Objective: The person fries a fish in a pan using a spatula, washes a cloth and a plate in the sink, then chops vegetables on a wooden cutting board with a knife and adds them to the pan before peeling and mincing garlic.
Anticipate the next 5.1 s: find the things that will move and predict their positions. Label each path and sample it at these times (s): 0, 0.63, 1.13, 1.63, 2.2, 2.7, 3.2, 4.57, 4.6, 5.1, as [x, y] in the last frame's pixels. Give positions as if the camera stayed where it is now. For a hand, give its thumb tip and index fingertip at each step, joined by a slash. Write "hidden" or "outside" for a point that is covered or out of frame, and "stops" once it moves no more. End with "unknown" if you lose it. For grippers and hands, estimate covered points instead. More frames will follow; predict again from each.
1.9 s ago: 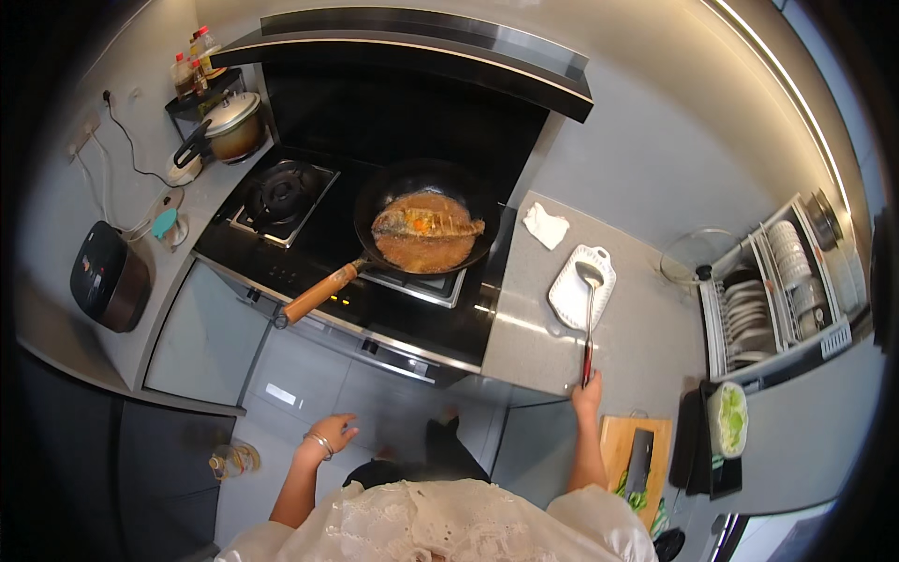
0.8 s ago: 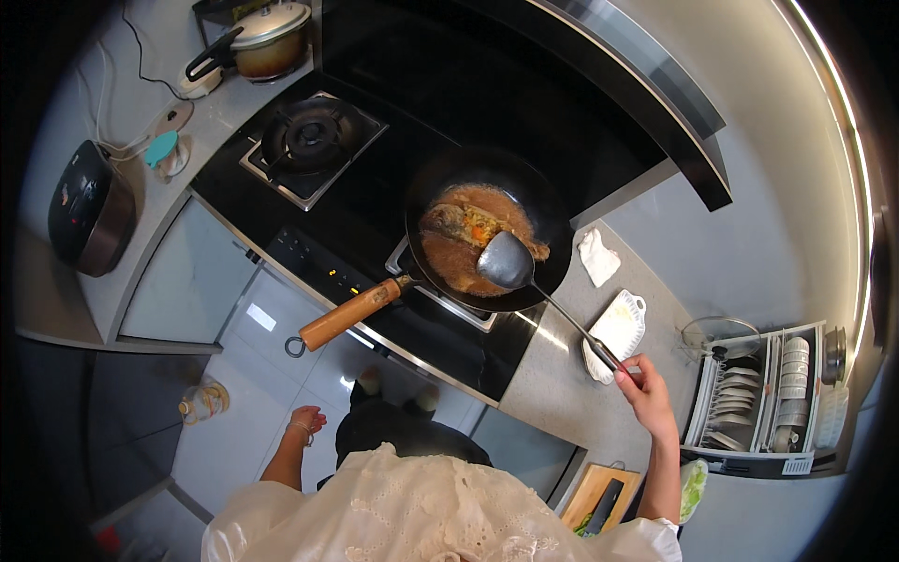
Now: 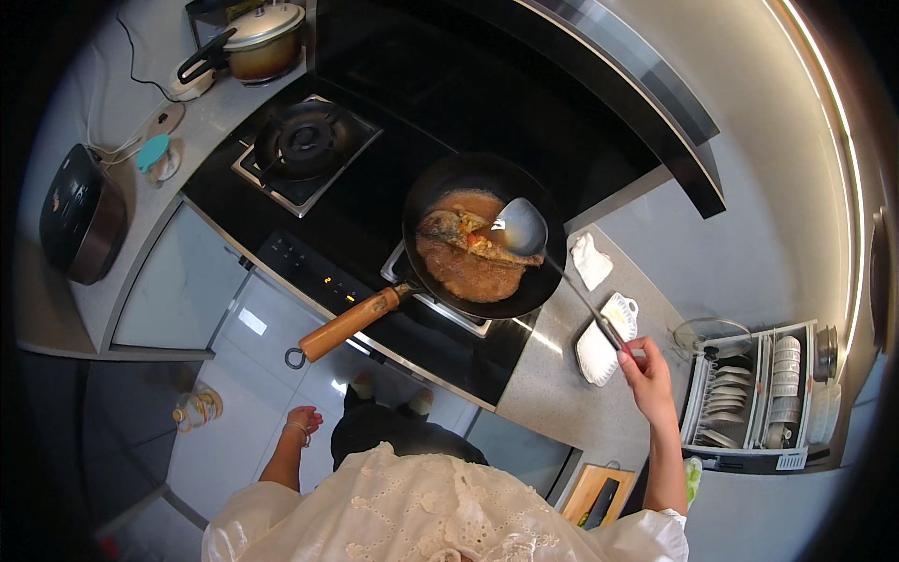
metal spatula with red handle: [560, 273] [551, 298] [548, 297] [547, 286] [522, 358] [521, 350] [520, 343] [531, 235] [533, 236] [546, 241]
left hand: [310, 410]/[313, 409] [311, 419]/[313, 419] [311, 421]/[315, 421] [323, 429]/[329, 430] [319, 444]/[326, 445] [313, 444]/[318, 446] [314, 450]/[322, 451] [315, 449]/[316, 446] stops
right hand: [621, 355]/[626, 353] [628, 363]/[635, 359] [624, 373]/[624, 374] [660, 387]/[660, 383] [717, 432]/[707, 427] unknown

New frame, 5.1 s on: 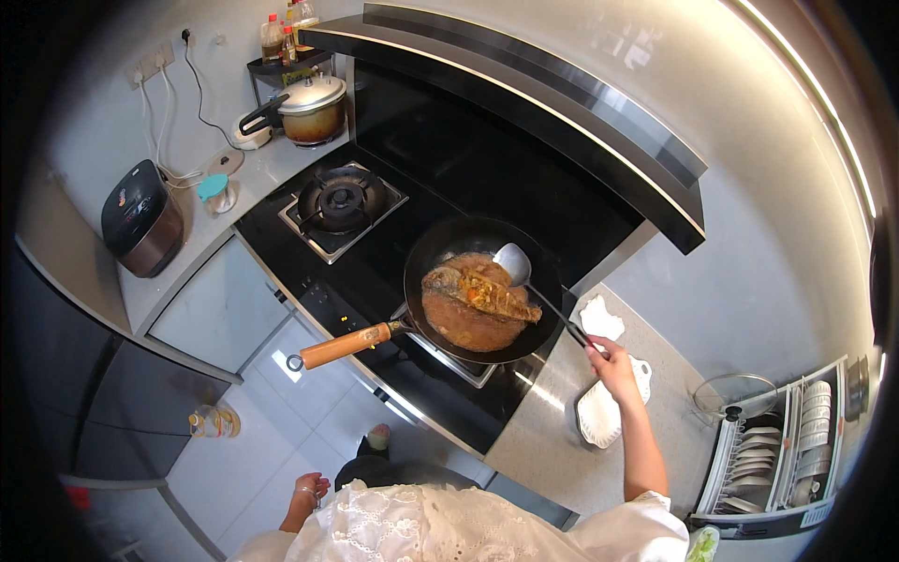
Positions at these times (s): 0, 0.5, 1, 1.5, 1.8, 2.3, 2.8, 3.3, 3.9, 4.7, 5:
metal spatula with red handle: [542, 298] [523, 293] [548, 297] [537, 312] [536, 349] [500, 364] [502, 353] [511, 332] [504, 305] [511, 313] [519, 330]
whole fried fish: [480, 294] [480, 294] [480, 294] [480, 294] [480, 294] [480, 294] [481, 274] [481, 258] [481, 277] [471, 300] [462, 296]
left hand: [317, 473]/[318, 472] [314, 476]/[316, 474] [310, 469]/[312, 467] [274, 342]/[289, 342] [333, 349]/[346, 338] [355, 373]/[370, 355] [354, 370]/[369, 354] [349, 370]/[365, 353] [350, 368]/[365, 353] [356, 368]/[368, 352] [356, 376]/[370, 360]
right hand: [588, 350]/[587, 339] [581, 348]/[578, 335] [602, 345]/[601, 332] [583, 359]/[581, 336] [588, 429]/[587, 396] [527, 447]/[525, 413] [514, 430]/[516, 399] [524, 409]/[528, 376] [525, 374]/[524, 338] [527, 386]/[528, 346] [545, 405]/[546, 369]

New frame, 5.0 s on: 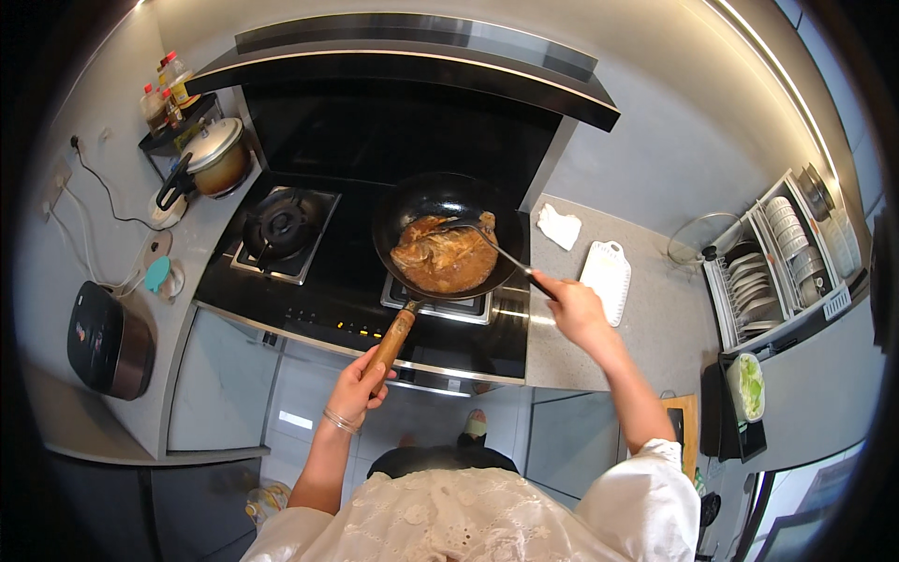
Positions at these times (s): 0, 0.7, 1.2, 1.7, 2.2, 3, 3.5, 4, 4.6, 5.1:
metal spatula with red handle: [500, 251] [480, 284] [521, 276] [485, 249] [483, 252] [484, 251] [508, 252] [515, 251] [537, 250] [519, 288]
left hand: [383, 365]/[385, 346] [380, 366]/[381, 345] [370, 362]/[375, 345] [349, 365]/[358, 356] [331, 374]/[348, 368] [339, 367]/[363, 370] [342, 368]/[362, 365] [344, 368]/[362, 364] [363, 368]/[376, 361] [360, 366]/[374, 358]
right hand: [554, 303]/[540, 273] [540, 335]/[522, 305] [582, 325]/[563, 297] [527, 297]/[517, 272] [525, 303]/[517, 275] [531, 292]/[523, 270] [565, 296]/[555, 274] [570, 294]/[565, 272] [588, 244]/[579, 248] [589, 293]/[578, 295]

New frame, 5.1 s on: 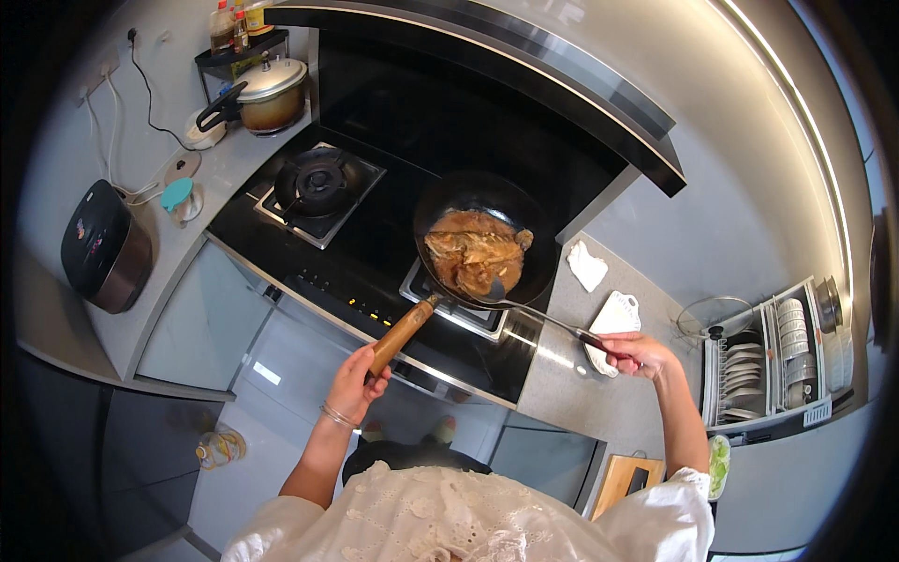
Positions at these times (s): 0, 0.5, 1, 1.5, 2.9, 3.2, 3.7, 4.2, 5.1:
metal spatula with red handle: [544, 318] [556, 250] [560, 302] [549, 260] [544, 237] [563, 235] [506, 238] [565, 244] [546, 296]
black wok with wooden handle: [483, 243] [485, 242] [486, 243] [484, 243] [489, 241] [488, 241] [487, 242] [488, 243] [490, 265]
left hand: [368, 350]/[383, 345] [370, 351]/[384, 345] [370, 351]/[384, 345] [368, 350]/[383, 345] [346, 335]/[359, 342] [346, 335]/[360, 341] [346, 334]/[361, 340] [349, 336]/[361, 343] [358, 337]/[372, 334]
right hand: [609, 342]/[596, 341] [615, 286]/[608, 273] [617, 308]/[612, 316] [620, 291]/[610, 287] [604, 278]/[594, 269] [610, 275]/[606, 261] [567, 269]/[555, 263] [618, 294]/[613, 279] [620, 286]/[618, 299]

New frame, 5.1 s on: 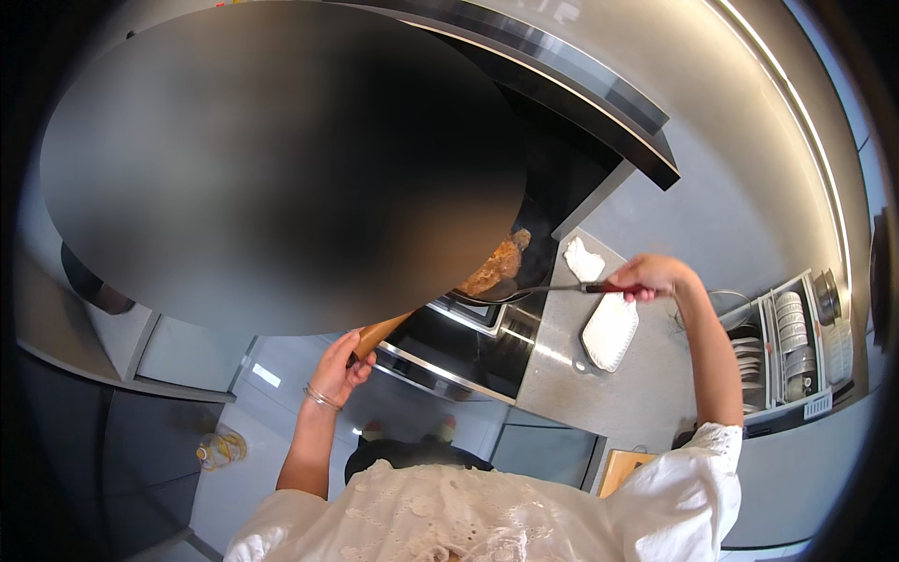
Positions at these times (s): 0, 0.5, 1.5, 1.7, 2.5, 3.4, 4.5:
metal spatula with red handle: [541, 289] [557, 249] [561, 236] [532, 250] [506, 276] stops
black wok with wooden handle: [485, 260] [472, 245] [480, 245] [485, 238] [480, 239] [477, 244] [473, 236]
left hand: [354, 334]/[369, 330] [352, 332]/[366, 328] [355, 338]/[373, 343] [361, 340]/[373, 354] [363, 348]/[369, 366] [334, 352]/[349, 361] [511, 414]/[510, 415]
right hand: [615, 278]/[613, 292] [610, 264]/[604, 262] [606, 263]/[598, 249] [571, 296]/[557, 271] [562, 339]/[567, 325] [533, 389]/[531, 378] [624, 473]/[627, 467]

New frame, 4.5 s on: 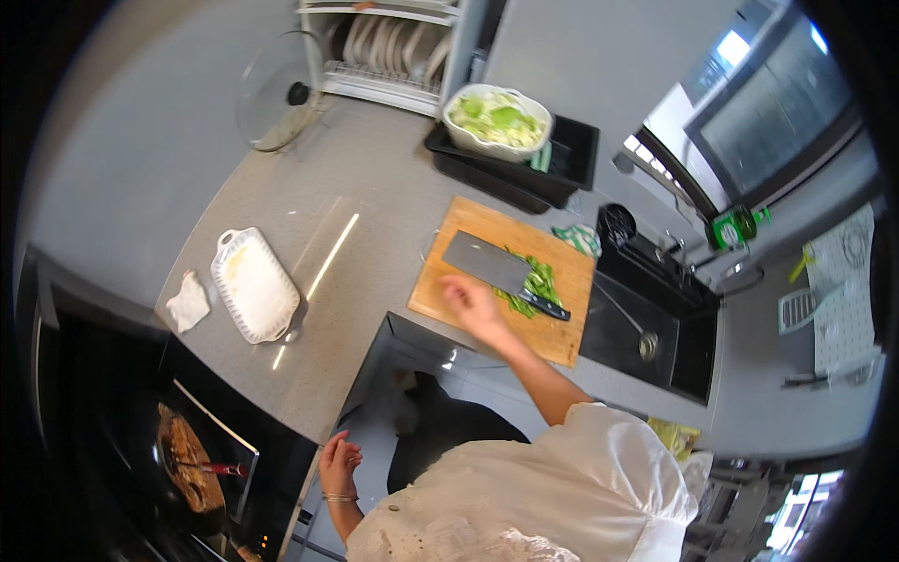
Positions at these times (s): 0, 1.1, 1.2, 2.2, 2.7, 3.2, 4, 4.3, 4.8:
green and white striped cloth: [577, 239] [622, 346] [622, 346] [640, 292] [634, 301] [643, 313] [631, 314] [645, 312] [644, 300]
left hand: [340, 440]/[344, 434] [648, 319]/[648, 310] [647, 320]/[646, 313] [651, 293]/[648, 290] [637, 282]/[631, 299] [666, 301]/[663, 312] [647, 300]/[650, 310] [659, 298]/[665, 302] [654, 322]/[651, 318]
right hand: [449, 294]/[442, 284] [671, 308]/[671, 298] [676, 301]/[678, 291] [652, 292]/[652, 289] [657, 308]/[654, 302] [664, 295]/[652, 292] [662, 277]/[656, 277] [672, 294]/[651, 282] [650, 284]/[640, 276]

